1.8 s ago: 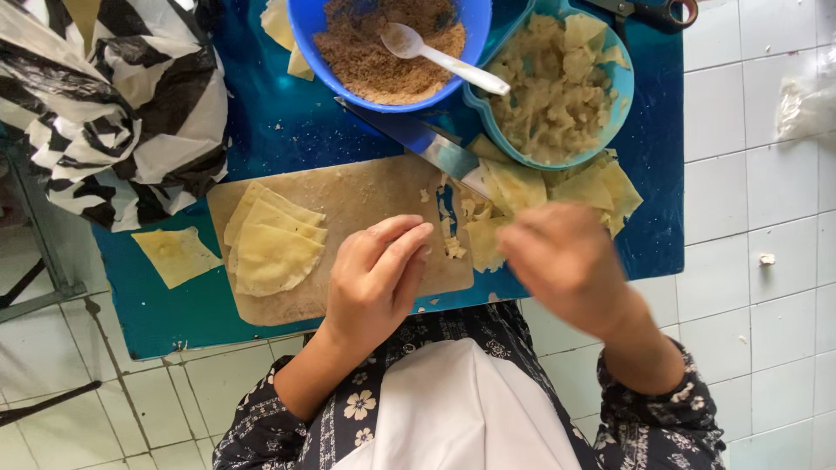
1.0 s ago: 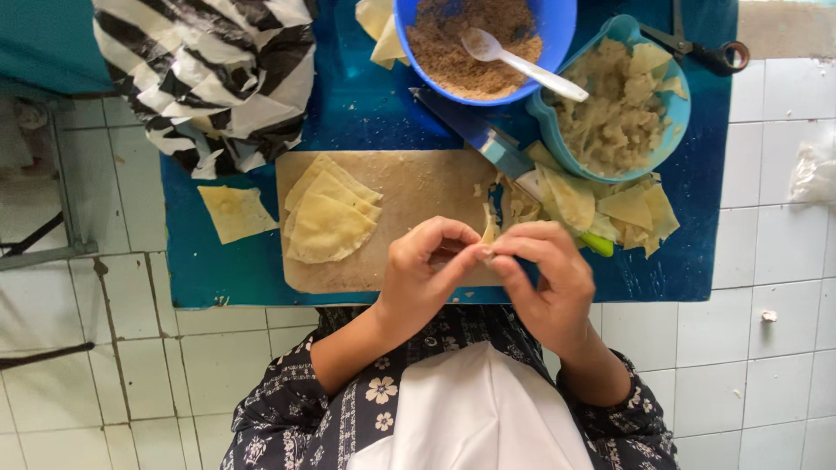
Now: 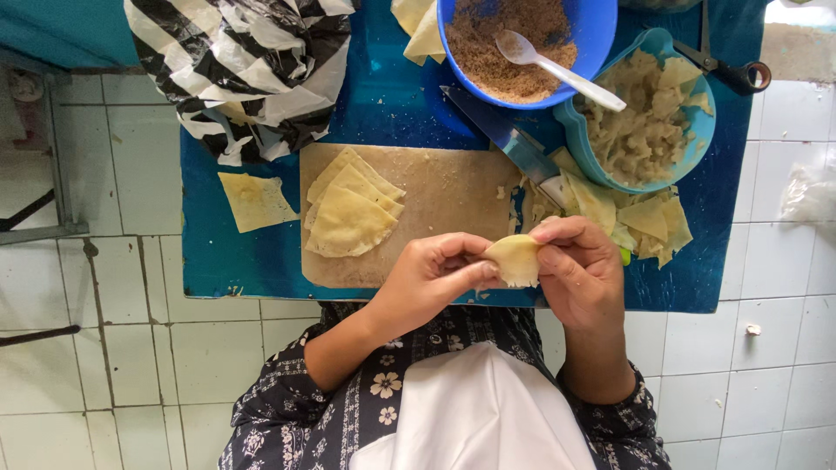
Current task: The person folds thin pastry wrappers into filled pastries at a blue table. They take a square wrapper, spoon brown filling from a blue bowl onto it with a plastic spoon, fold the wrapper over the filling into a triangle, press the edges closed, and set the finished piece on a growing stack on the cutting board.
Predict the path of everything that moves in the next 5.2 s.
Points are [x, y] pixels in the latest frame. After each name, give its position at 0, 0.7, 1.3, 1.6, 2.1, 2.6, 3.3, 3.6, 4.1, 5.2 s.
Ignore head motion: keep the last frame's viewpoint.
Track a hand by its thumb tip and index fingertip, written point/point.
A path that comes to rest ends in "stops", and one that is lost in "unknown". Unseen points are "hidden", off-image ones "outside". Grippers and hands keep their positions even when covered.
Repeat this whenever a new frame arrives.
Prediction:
torn pastry wrapper scrap: [515, 260] [508, 219] [546, 207] stops
left hand: [489, 265]/[505, 247] [494, 230]/[506, 214] [362, 223]/[341, 187] [365, 230]/[345, 193] [358, 225]/[339, 189] [357, 226]/[341, 192] [376, 216]/[350, 178] [380, 223]/[356, 187] [381, 229]/[359, 190] [383, 220]/[359, 180]
right hand: [550, 252]/[546, 237] [527, 227]/[535, 213] [576, 171]/[575, 154] [644, 141]/[656, 116] [613, 173]/[637, 146] [619, 173]/[629, 150] [465, 182]/[387, 163] [430, 155]/[365, 138] [448, 142]/[376, 117] [440, 163]/[352, 109]

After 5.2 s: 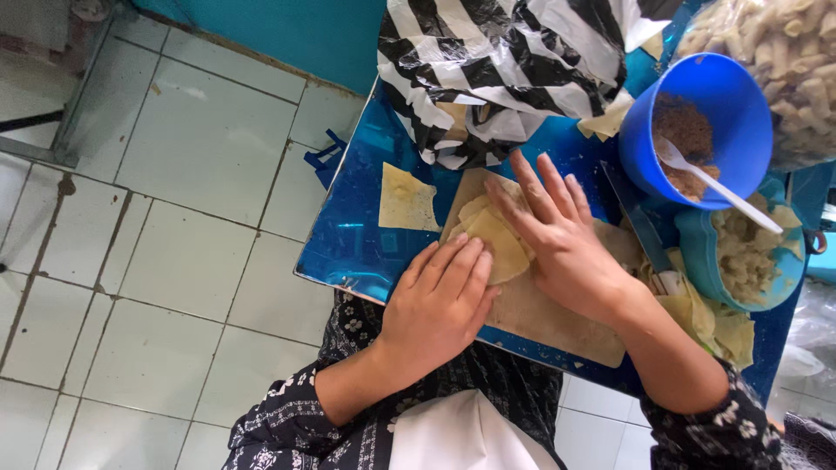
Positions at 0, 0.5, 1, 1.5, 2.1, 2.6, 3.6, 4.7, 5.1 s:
white plastic spoon: [715, 184] [715, 184] [715, 184] [715, 184] [704, 177] [711, 167] [617, 342] [743, 206] [743, 206]
thin yellow pastry wrapper: [500, 248] [488, 244] [479, 237] [543, 290] [551, 305] [551, 305] [548, 298] [554, 310] [547, 309]
left hand: [492, 289]/[487, 247] [469, 267]/[477, 230] [454, 194]/[443, 188] [476, 257]/[474, 240] [520, 306]/[521, 298] [521, 313]/[540, 267] [513, 300]/[526, 277] [528, 319]/[533, 304] [529, 324]/[535, 305]
right hand: [545, 253]/[495, 183] [516, 269]/[502, 245] [506, 265]/[494, 249] [572, 321]/[574, 300] [696, 177]/[712, 158] [739, 160]/[697, 160] [633, 376]/[622, 364] [584, 324]/[599, 320] [567, 334]/[576, 323]

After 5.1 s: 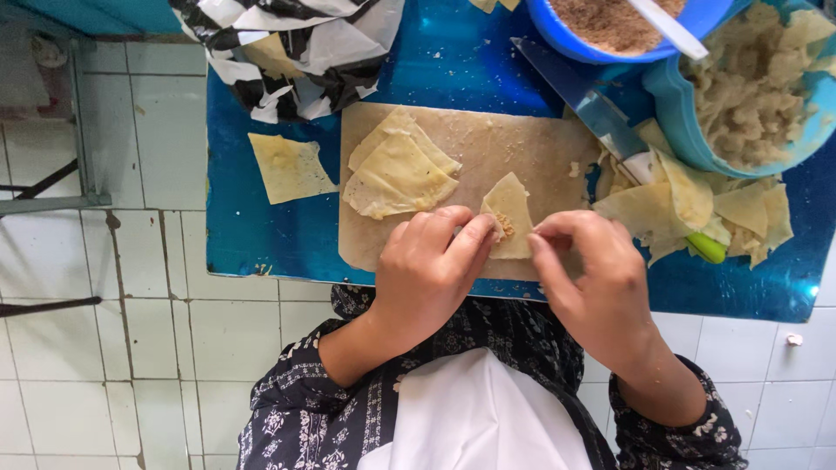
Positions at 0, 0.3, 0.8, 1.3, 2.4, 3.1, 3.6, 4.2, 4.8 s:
thin yellow pastry wrapper: [508, 218] [508, 210] [510, 208] [511, 203] [504, 200] [513, 202] [514, 196] [502, 178] hidden
left hand: [490, 240]/[488, 218] [491, 238]/[488, 210] [481, 247]/[497, 220] [486, 233]/[489, 220] [478, 239]/[500, 216] [493, 222]/[515, 183] [482, 229]/[496, 197] [435, 179]/[427, 106] [365, 198]/[331, 141]
right hand: [540, 240]/[544, 226] [518, 234]/[530, 210] [520, 255]/[516, 233] [515, 238]/[514, 227] [507, 235]/[509, 218] [515, 223]/[512, 200] [516, 219]/[515, 199] [519, 198]/[515, 167] outside

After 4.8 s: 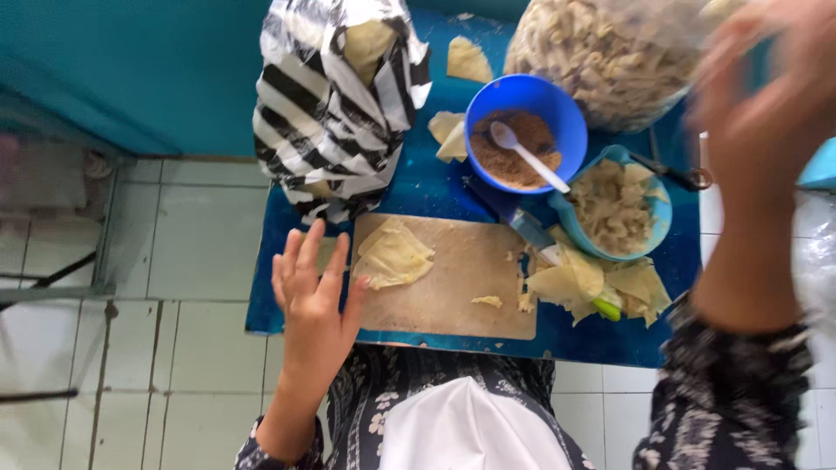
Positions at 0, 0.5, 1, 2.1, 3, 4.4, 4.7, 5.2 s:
white plastic spoon: [528, 157] [528, 157] [528, 157] [530, 137] [539, 150] [527, 170] [542, 155] [552, 164]
thin yellow pastry wrapper: [391, 258] [391, 258] [411, 264] [451, 281] [448, 281] [446, 285] stops
left hand: [366, 280]/[345, 241] [366, 242]/[359, 237] [368, 233]/[358, 230] [430, 294]/[425, 259] [423, 296]/[416, 263] [418, 315]/[414, 282] stops
right hand: [698, 62]/[716, 45] [466, 265]/[447, 244] [457, 298]/[445, 283] [535, 138]/[532, 136] [593, 152]/[572, 147] [542, 195]/[538, 191] [562, 157]/[556, 158] [602, 149]/[586, 164]

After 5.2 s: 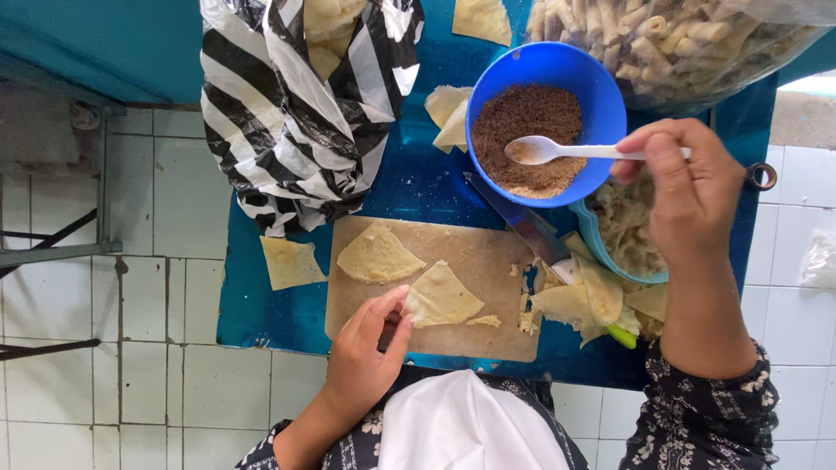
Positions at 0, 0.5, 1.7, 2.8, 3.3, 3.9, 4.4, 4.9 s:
white plastic spoon: [588, 151] [581, 160] [474, 330] [566, 145] stops
thin yellow pastry wrapper: [440, 296] [443, 292] [447, 280] [458, 282] [454, 277] stops
left hand: [409, 321]/[403, 287] [414, 319]/[407, 285] [422, 309]/[410, 271] [447, 307]/[440, 287] [439, 317]/[449, 289] [436, 319]/[444, 294] [442, 309]/[436, 300] [432, 310]/[440, 288]
right hand: [659, 136]/[633, 151] [657, 136]/[627, 152] [496, 372]/[490, 370] [492, 297]/[487, 284] [474, 308]/[463, 292] [465, 306]/[466, 296] [464, 303]/[464, 293] [463, 302]/[460, 290]

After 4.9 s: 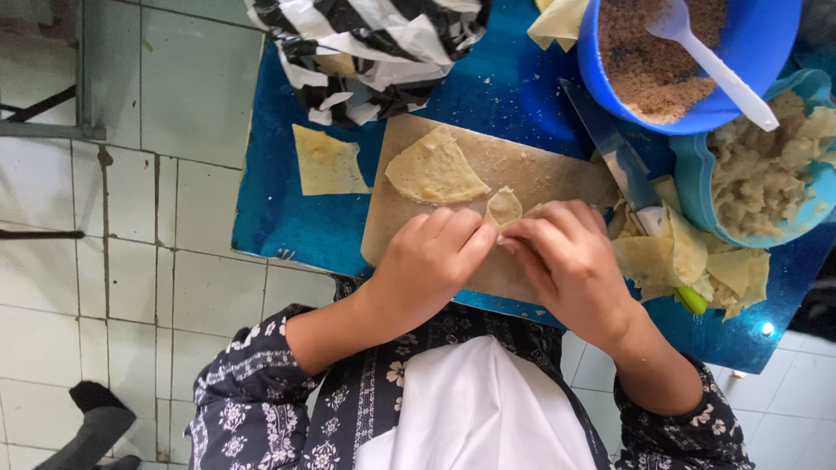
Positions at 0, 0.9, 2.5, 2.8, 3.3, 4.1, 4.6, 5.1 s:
white plastic spoon: [711, 63] [711, 63] [711, 63] [711, 63] [711, 63] [707, 20] [750, 39] [569, 242]
thin yellow pastry wrapper: [435, 170] [435, 170] [435, 170] [439, 164] [484, 178] [495, 220] stops
left hand: [475, 252]/[491, 228] [472, 240]/[488, 213] [394, 171]/[381, 158] [407, 155]/[394, 135] [454, 173]/[454, 136] [461, 215]/[462, 177] [455, 225]/[457, 184] [461, 231]/[461, 188]

